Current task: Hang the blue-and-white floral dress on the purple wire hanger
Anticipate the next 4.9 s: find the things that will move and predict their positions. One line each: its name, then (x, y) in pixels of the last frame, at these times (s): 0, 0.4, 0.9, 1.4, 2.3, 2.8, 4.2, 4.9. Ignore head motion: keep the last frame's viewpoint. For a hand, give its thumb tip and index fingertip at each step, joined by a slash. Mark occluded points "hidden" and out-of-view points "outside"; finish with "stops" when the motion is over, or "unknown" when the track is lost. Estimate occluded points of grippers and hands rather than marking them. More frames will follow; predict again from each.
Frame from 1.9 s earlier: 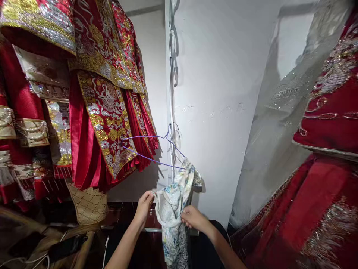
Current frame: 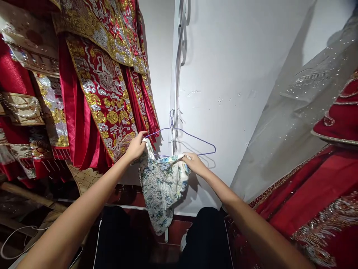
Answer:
blue-and-white floral dress: (162, 185) (173, 187) (172, 183) (174, 183) (163, 201) (167, 180) (171, 188) (183, 183)
purple wire hanger: (176, 140) (175, 134) (174, 134) (172, 128) (152, 156) (183, 136) (178, 138) (179, 137)
left hand: (143, 142)/(148, 135) (142, 143)/(148, 140) (142, 134)/(144, 138) (146, 130)/(142, 137) (165, 144)/(171, 152) (140, 151)/(151, 155) (160, 200)/(157, 192) (175, 206)/(175, 211)
right hand: (182, 158)/(178, 161) (206, 149)/(206, 140) (207, 147)/(208, 148) (199, 144)/(197, 142) (169, 179)/(174, 152) (200, 156)/(206, 140) (177, 197)/(179, 208) (181, 172)/(180, 177)

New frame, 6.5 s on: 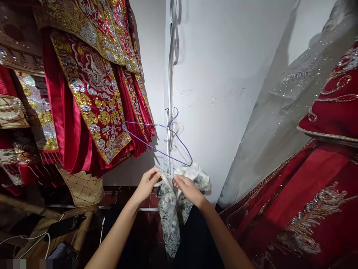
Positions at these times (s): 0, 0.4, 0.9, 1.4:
blue-and-white floral dress: (175, 203) (166, 220) (166, 206) (162, 187)
purple wire hanger: (163, 138) (163, 138) (163, 138) (178, 140)
left hand: (164, 176)/(165, 181) (165, 180)/(168, 178) (134, 186)/(133, 190) (144, 148)/(146, 149)
right hand: (174, 176)/(172, 185) (164, 192)/(163, 191) (177, 160)/(172, 156) (189, 163)/(186, 163)

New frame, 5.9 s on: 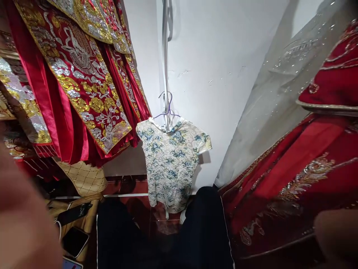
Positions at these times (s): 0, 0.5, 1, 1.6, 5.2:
blue-and-white floral dress: (171, 163) (167, 161) (178, 165) (144, 198) (166, 159)
purple wire hanger: (169, 116) (169, 116) (171, 111) (148, 152) (165, 118)

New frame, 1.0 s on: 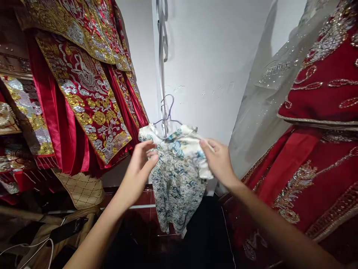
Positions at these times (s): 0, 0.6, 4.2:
blue-and-white floral dress: (177, 173) (143, 209) (165, 168)
purple wire hanger: (168, 123) (147, 161) (163, 130)
left hand: (159, 151)/(158, 143) (127, 171)/(133, 166) unknown
right hand: (199, 145)/(194, 147) (185, 153)/(178, 158) (164, 168)/(165, 174)

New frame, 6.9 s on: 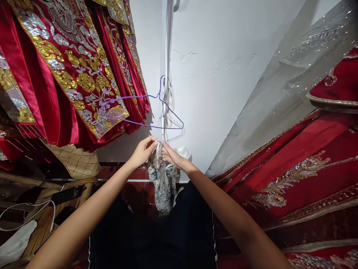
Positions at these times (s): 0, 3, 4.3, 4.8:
blue-and-white floral dress: (165, 179) (166, 159) (154, 160) (161, 153)
purple wire hanger: (150, 111) (164, 99) (174, 100) (164, 108)
left hand: (157, 143)/(158, 145) (137, 109)/(134, 115) (129, 132)/(138, 138) (142, 168)/(141, 160)
right hand: (160, 145)/(156, 153) (211, 116)/(199, 118) (183, 126)/(191, 112) (182, 133)/(182, 114)

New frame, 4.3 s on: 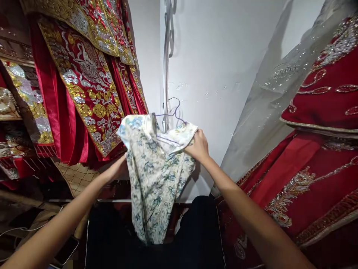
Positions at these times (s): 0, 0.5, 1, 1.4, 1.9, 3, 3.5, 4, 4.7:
blue-and-white floral dress: (155, 176) (161, 169) (156, 174) (158, 176) (166, 174) (166, 174) (170, 169) (168, 206) (164, 185)
purple wire hanger: (171, 123) (162, 130) (165, 128) (168, 129) (164, 134) stops
left hand: (132, 150)/(140, 155) (144, 184)/(143, 177) (146, 199)/(144, 187) (146, 200)/(144, 191) (161, 199)/(162, 196) (167, 134)/(168, 136) (131, 166)/(132, 167) (171, 170)/(174, 172) (151, 184)/(146, 188)
right hand: (181, 143)/(187, 130) (180, 150)/(179, 133) (163, 182)/(162, 187) (170, 185)/(173, 193) (163, 199)/(160, 206) (171, 145)/(169, 151) (172, 183)/(169, 190) (174, 171)/(162, 173) (173, 148)/(174, 151)

